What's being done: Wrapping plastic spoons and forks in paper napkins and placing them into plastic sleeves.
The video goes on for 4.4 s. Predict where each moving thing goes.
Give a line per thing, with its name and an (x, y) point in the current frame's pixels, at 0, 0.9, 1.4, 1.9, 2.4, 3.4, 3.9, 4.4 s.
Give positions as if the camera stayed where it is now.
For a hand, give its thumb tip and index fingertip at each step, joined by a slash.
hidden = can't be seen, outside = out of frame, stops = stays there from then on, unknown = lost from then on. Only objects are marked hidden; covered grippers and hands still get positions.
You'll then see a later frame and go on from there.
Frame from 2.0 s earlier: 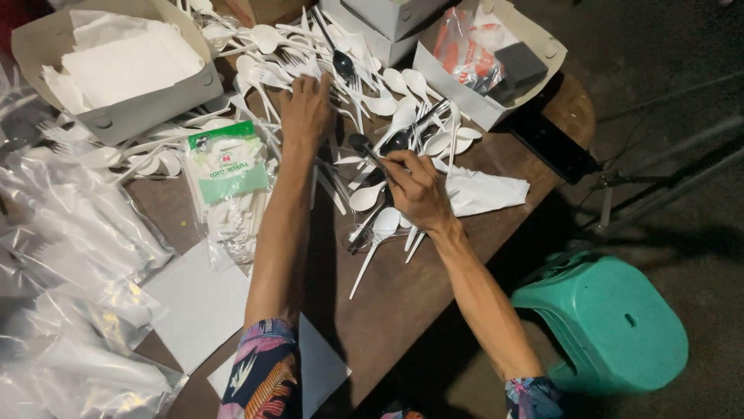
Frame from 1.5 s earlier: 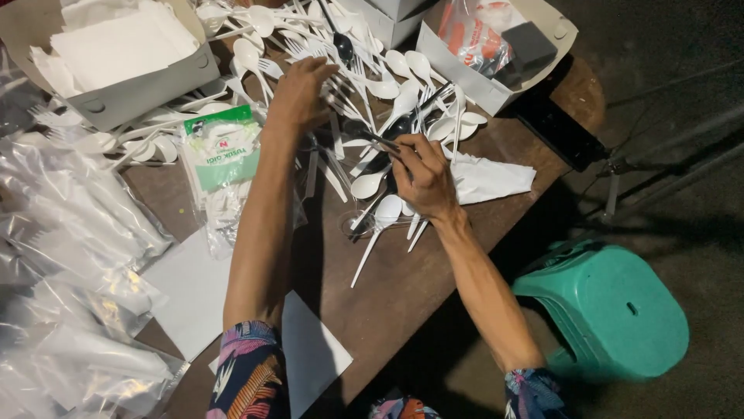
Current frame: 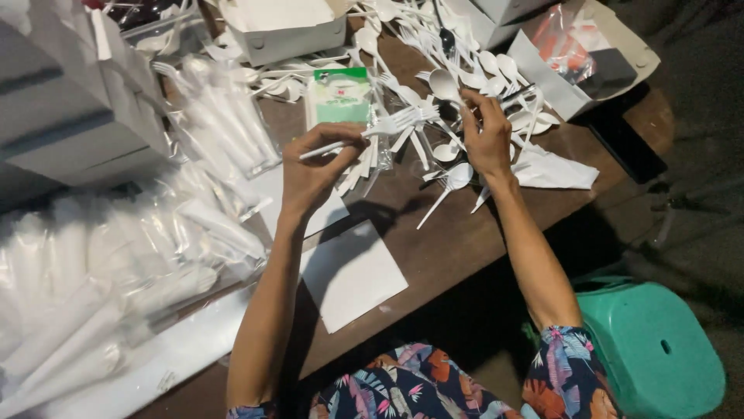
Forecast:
white plastic fork: (372, 132) (343, 192) (307, 240) (313, 251) (324, 254) (344, 275) (329, 276) (333, 273)
white plastic spoon: (462, 102) (343, 192) (307, 240) (313, 251) (324, 254) (344, 275) (329, 276) (333, 273)
left hand: (368, 144)/(359, 134) (347, 240)/(330, 205) (285, 227)/(260, 210) (280, 243)/(275, 234) (296, 244)/(290, 236) (311, 263)/(307, 255) (308, 264)/(305, 255) (340, 272)/(318, 235)
right hand: (464, 106)/(464, 91) (360, 191)/(355, 180) (332, 243)/(323, 233) (335, 259)/(329, 245) (351, 260)/(347, 250) (362, 237)/(363, 228) (353, 293)/(334, 289) (352, 305)/(342, 294)

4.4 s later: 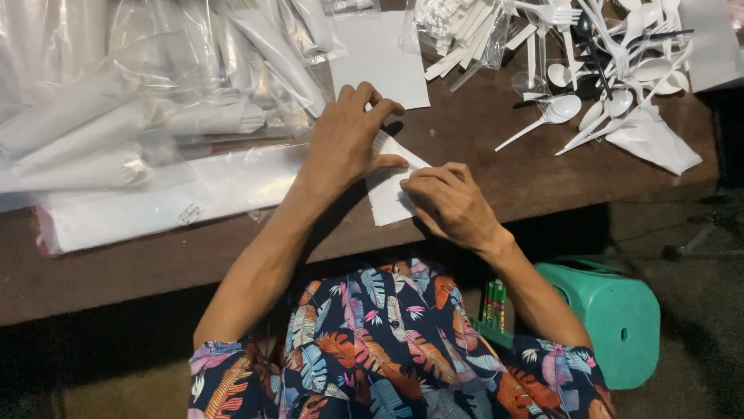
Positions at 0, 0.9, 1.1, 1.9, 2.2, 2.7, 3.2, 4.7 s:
white plastic fork: (401, 161) (416, 159) (413, 157) (420, 135) (422, 124) (422, 117) (403, 111) (392, 107)
white plastic spoon: (401, 161) (416, 159) (413, 157) (420, 135) (422, 124) (422, 117) (403, 111) (392, 107)
white paper napkin: (395, 184) (412, 180) (410, 178) (417, 161) (418, 154) (415, 149) (430, 134) (415, 113)
left hand: (406, 162)/(398, 112) (406, 167)/(400, 143) (411, 170)/(416, 128) (417, 153)/(407, 54) (415, 115)/(413, 90) (420, 153)/(428, 117) (422, 135)/(419, 105) (406, 100)/(394, 91)
right hand: (411, 202)/(405, 186) (425, 175)/(419, 159) (421, 177)/(413, 160) (436, 157)/(435, 141) (436, 150)/(439, 132) (438, 145)/(439, 133) (425, 147)/(429, 131) (437, 142)/(441, 126)

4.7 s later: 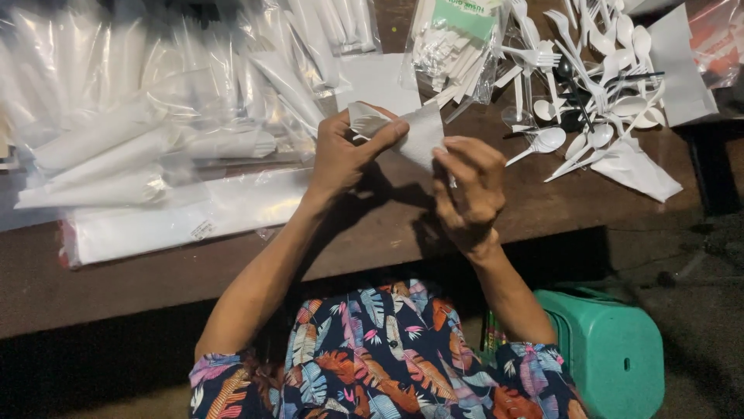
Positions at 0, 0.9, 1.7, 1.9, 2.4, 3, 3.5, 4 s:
white plastic fork: (392, 134) (430, 130) (433, 160) (424, 167) (415, 183) (428, 179) (428, 179) (437, 180)
white plastic spoon: (392, 134) (430, 130) (433, 160) (424, 167) (415, 183) (428, 179) (428, 179) (437, 180)
white paper napkin: (410, 136) (426, 135) (430, 163) (418, 170) (410, 185) (422, 180) (421, 180) (435, 180)
clear plastic sleeve: hidden hidden hidden hidden (186, 213) (225, 210) (250, 207) (354, 208)
left hand: (404, 128)/(393, 120) (423, 172)/(413, 137) (412, 194)/(412, 170) (416, 170)/(417, 154) (380, 181)/(386, 173) (283, 180)/(288, 174) (320, 186)/(318, 168) (427, 192)/(414, 170)
right hand: (431, 164)/(435, 150) (428, 142)/(434, 125) (445, 155)/(453, 135) (436, 158)/(443, 136) (436, 177)/(438, 167) (449, 173)/(449, 154) (451, 169)/(448, 149) (451, 173)/(448, 162)

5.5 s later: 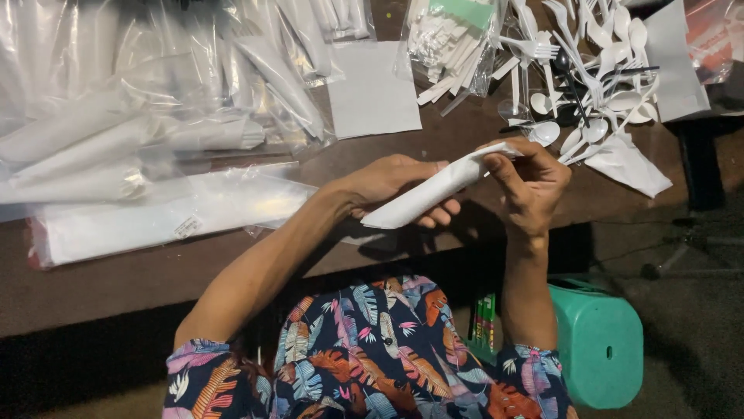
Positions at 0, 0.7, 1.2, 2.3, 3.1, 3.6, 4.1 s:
white plastic fork: (448, 182) (462, 152) (452, 137) (483, 163) (460, 141) (583, 97) (585, 122)
white plastic spoon: (448, 182) (462, 152) (452, 137) (483, 163) (460, 141) (583, 97) (585, 122)
white paper napkin: (436, 189) (456, 154) (447, 139) (475, 170) (453, 145) (572, 96) (575, 121)
clear plastic sleeve: (343, 215) (343, 215) (343, 215) (354, 177) (386, 154) (391, 141) (387, 140)
left hand: (447, 165)/(456, 197) (442, 173)/(445, 147) (435, 154)/(426, 114) (415, 158)/(409, 137) (449, 122)/(445, 100) (441, 113)/(447, 102) (441, 114)/(444, 94)
right hand: (487, 155)/(495, 150) (467, 150)/(482, 124) (442, 142)/(449, 128) (487, 159)/(491, 142) (466, 132)/(475, 113) (599, 99)/(630, 81) (601, 121)/(628, 106)

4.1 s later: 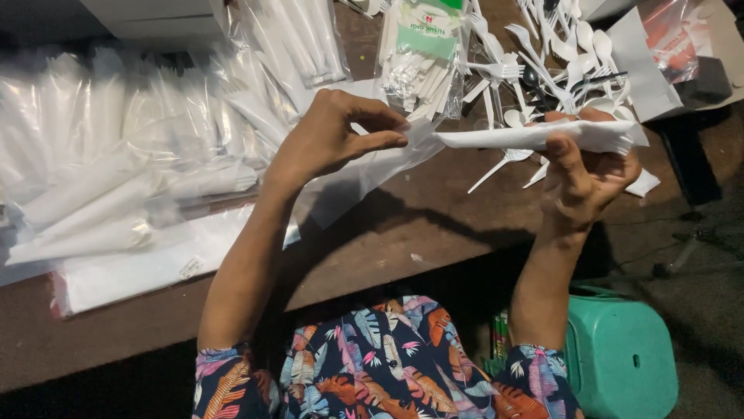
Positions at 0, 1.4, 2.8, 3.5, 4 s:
white plastic fork: (544, 137) (509, 115) (446, 115) hidden hidden
white plastic spoon: (544, 137) (509, 115) (446, 115) hidden hidden
white paper napkin: (535, 137) (500, 119) (442, 119) (388, 118) (381, 129)
clear plastic sleeve: (355, 175) (361, 182) (382, 174) (370, 150) (371, 150)
left hand: (406, 146)/(408, 127) (417, 171)/(430, 114) (432, 149)/(435, 105) (427, 132)/(421, 77) (432, 126)/(424, 87)
right hand: (556, 135)/(581, 118) (521, 105)/(535, 86) (440, 130)/(442, 94) (449, 115)/(450, 113) (411, 176)/(403, 145)

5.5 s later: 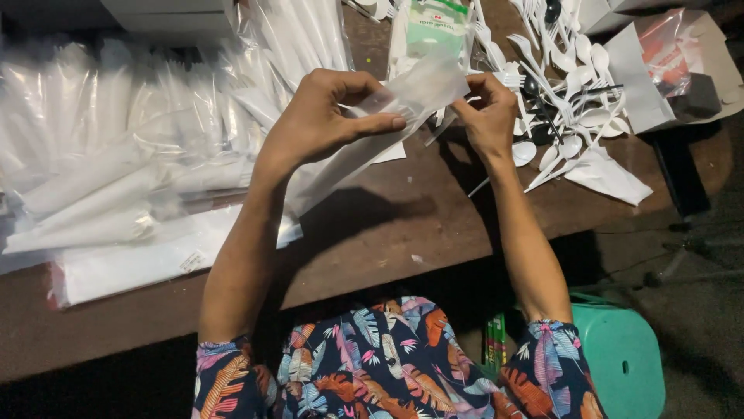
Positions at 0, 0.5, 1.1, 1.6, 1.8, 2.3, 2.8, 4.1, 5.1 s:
white plastic fork: (370, 137) (368, 138) (367, 141) (366, 142) (365, 143) (369, 146) (396, 177) (406, 181) (395, 111)
white plastic spoon: (370, 137) (368, 138) (367, 141) (366, 142) (365, 143) (369, 146) (396, 177) (406, 181) (395, 111)
white paper napkin: (363, 145) (361, 147) (360, 149) (358, 152) (357, 152) (360, 154) (390, 184) (402, 186) (394, 116)
clear plastic sleeve: (372, 137) (370, 138) (369, 141) (370, 142) (368, 142) (373, 145) (407, 155) (411, 159) (387, 93)
paper-wrapped toothpick: (451, 119) (466, 84) (470, 93) (464, 98) (468, 97) (520, 65) (473, 63) (434, 114) (372, 144)
left hand: (404, 124)/(397, 109) (402, 127)/(396, 108) (404, 133)/(395, 113) (405, 134)/(396, 116) (404, 135)/(396, 117) (407, 135)/(400, 120) (435, 139)/(431, 134) (444, 134)/(442, 128) (393, 68)/(382, 53)
right hand: (450, 95)/(456, 84) (469, 83)/(472, 80) (473, 87)/(473, 84) (465, 95)/(472, 81) (463, 96)/(468, 81) (533, 69)/(538, 61) (492, 53)/(527, 18) (479, 78)/(469, 66) (401, 161)/(399, 133)

